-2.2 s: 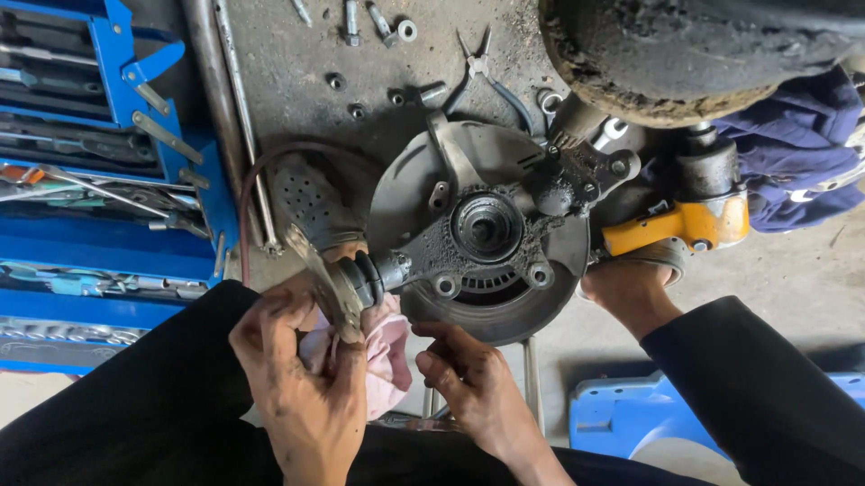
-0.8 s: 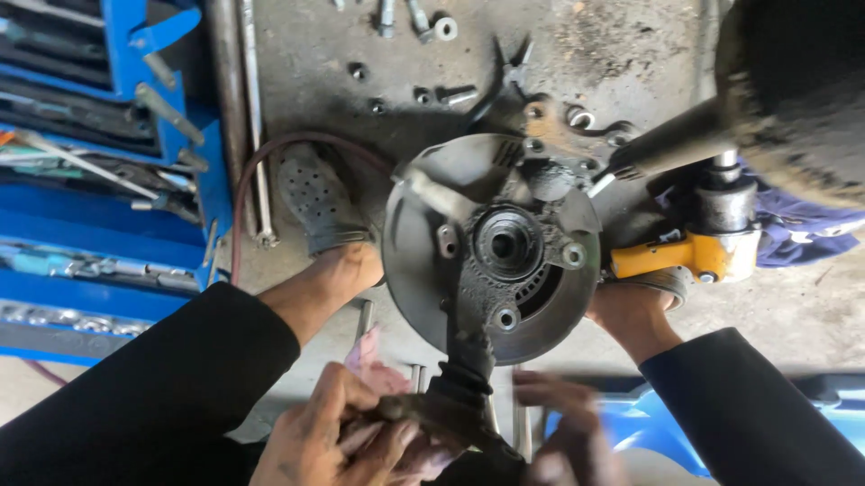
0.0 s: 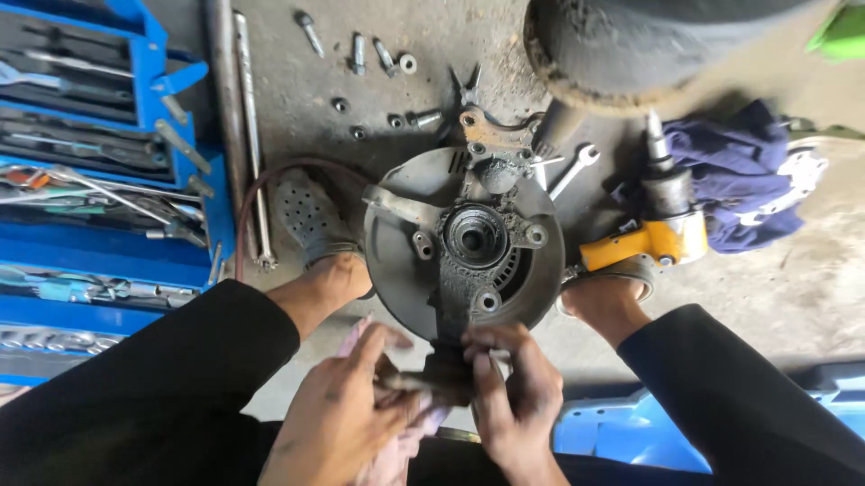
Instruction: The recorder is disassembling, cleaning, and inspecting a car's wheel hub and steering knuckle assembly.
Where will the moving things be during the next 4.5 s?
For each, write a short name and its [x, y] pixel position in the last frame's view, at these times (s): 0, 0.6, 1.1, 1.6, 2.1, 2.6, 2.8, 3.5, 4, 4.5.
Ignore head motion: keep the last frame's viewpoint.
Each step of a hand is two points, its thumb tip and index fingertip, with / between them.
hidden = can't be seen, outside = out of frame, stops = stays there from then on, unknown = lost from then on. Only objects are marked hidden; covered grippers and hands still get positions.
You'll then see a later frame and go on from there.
wheel hub and steering knuckle assembly: [465, 248] [440, 259] [471, 316] [475, 278] [460, 270] [458, 268] [459, 268] [475, 274] stops
pink stained rag: [399, 425] [396, 466] [404, 427] [356, 362] [304, 324] [316, 327] [311, 331] [231, 455] [232, 463] [232, 452]
long steel handle bar: [654, 132] [654, 132] [654, 132] [654, 132] [654, 132] [654, 132] [654, 132] [654, 132] [635, 134] [727, 123]
left hand: [417, 408]/[404, 350] [409, 405]/[346, 323] [403, 382]/[349, 317] [373, 327]/[371, 294] [328, 292]/[329, 246] [333, 301]/[339, 244] [341, 307]/[338, 236] [267, 408]/[257, 296] [276, 414]/[255, 304] [245, 377]/[237, 341]
right hand: [484, 357]/[479, 338] [462, 330]/[458, 312] [474, 459]/[505, 394] outside/[653, 422] [595, 419]/[612, 367] [631, 373]/[648, 330] [719, 370]/[737, 326] [677, 161]/[703, 151] [631, 142]/[642, 143] [729, 119]/[729, 134]

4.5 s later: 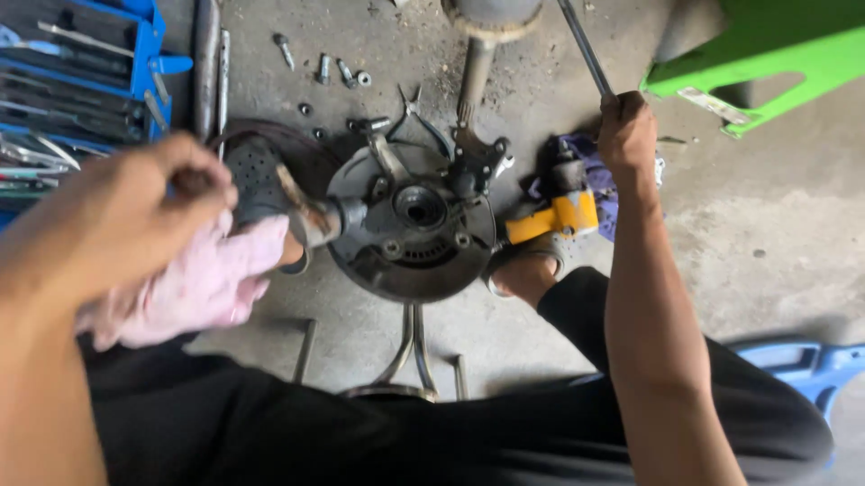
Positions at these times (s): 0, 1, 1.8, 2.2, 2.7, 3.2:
pink stained rag: [196, 283] [309, 351] [248, 270] [206, 379] [217, 363] [227, 384]
long steel handle bar: [588, 57] [319, 435] [414, 383] [345, 444] [356, 445] [378, 448]
chrome socket: hidden [241, 108] [391, 126] hidden hidden hidden
left hand: [219, 208]/[214, 190] [233, 354]/[286, 246] [121, 217]/[214, 182] [101, 305]/[181, 300] [46, 253]/[144, 278] [50, 331]/[143, 267]
right hand: [609, 95]/[613, 111] [371, 443]/[395, 385] [461, 413]/[468, 374] [440, 452]/[433, 411] [440, 440]/[452, 402] [463, 437]/[469, 403]

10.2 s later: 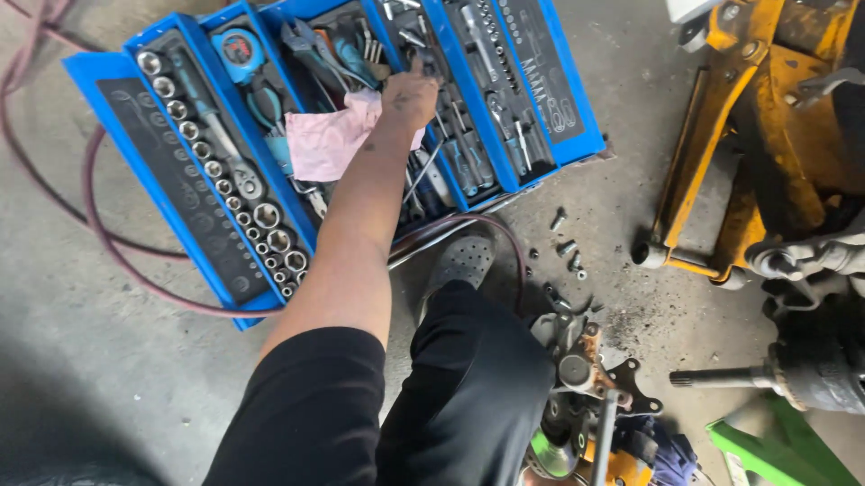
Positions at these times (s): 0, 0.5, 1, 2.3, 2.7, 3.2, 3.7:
pink stained rag: [331, 138] [331, 138] [460, 242] outside outside outside [440, 292]
long steel handle bar: hidden hidden [588, 389] outside outside [727, 461] [427, 163]
chrome sliding T-handle head: hidden hidden [496, 167] outside outside outside hidden
left hand: [424, 98]/[436, 79] [419, 75]/[421, 71] [519, 205]/[500, 153] outside outside outside [479, 238]/[467, 236]

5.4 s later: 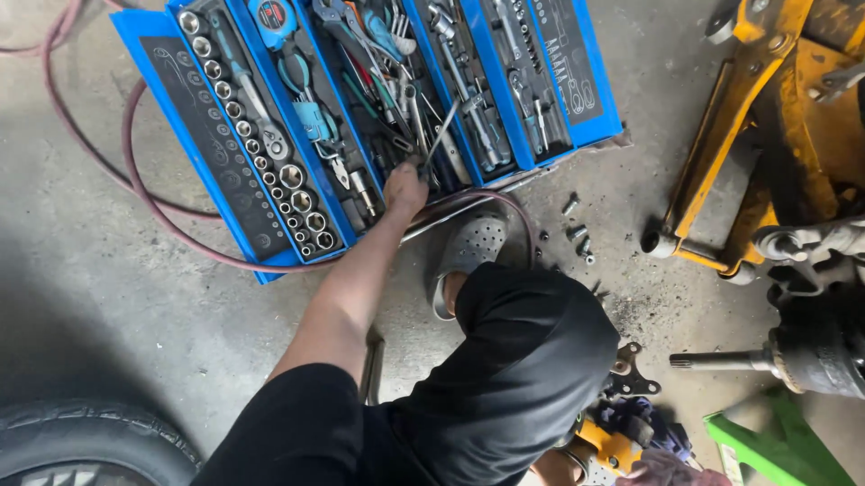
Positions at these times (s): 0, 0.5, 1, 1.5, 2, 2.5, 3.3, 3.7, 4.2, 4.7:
wheel hub and steering knuckle assembly: [615, 378] [615, 378] [615, 378] [615, 378] [571, 430] [548, 389] [553, 386] [553, 378] [558, 383] [579, 393]
pink stained rag: hidden hidden outside outside [496, 422] [473, 305] [496, 324] [504, 317] [632, 438] [607, 485]
left hand: [422, 178]/[420, 157] [434, 150]/[410, 124] [538, 315]/[551, 270] outside [477, 432]/[488, 404] [507, 346]/[524, 306] [521, 350]/[545, 317] [529, 350]/[554, 317] [622, 452]/[648, 409] outside/[632, 467]

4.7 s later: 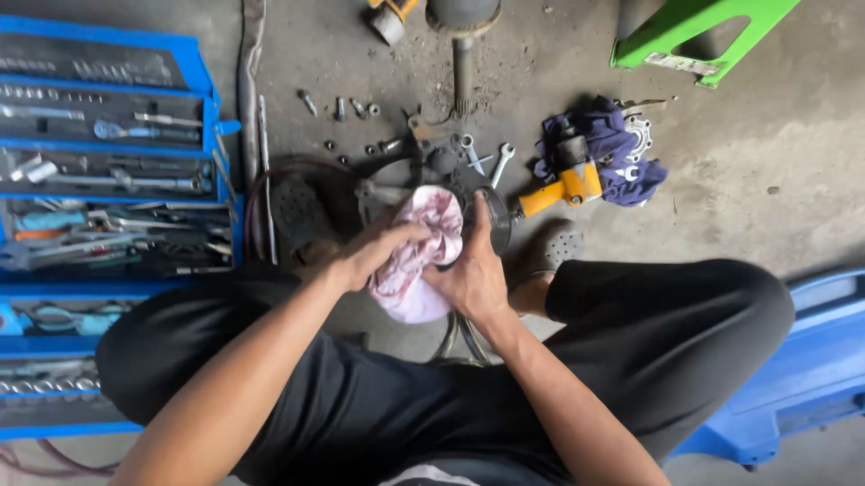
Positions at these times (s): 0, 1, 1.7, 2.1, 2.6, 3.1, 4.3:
wheel hub and steering knuckle assembly: [432, 205] [427, 192] [606, 214] [820, 290] [767, 302] [707, 265] [702, 245]
pink stained rag: [419, 254] [451, 261] [564, 280] [758, 293] [723, 271] [444, 278] [420, 242]
left hand: [427, 230]/[438, 219] [452, 204]/[467, 205] [562, 176]/[553, 204] [817, 229]/[791, 250] [740, 228]/[736, 242] [453, 231]/[452, 234] [393, 219]/[409, 218]
right hand: [423, 266]/[486, 192] [495, 196]/[472, 195] [678, 212]/[641, 230] outside/[837, 313] [829, 293]/[781, 283] [835, 235]/[786, 236] [402, 217]/[409, 203]

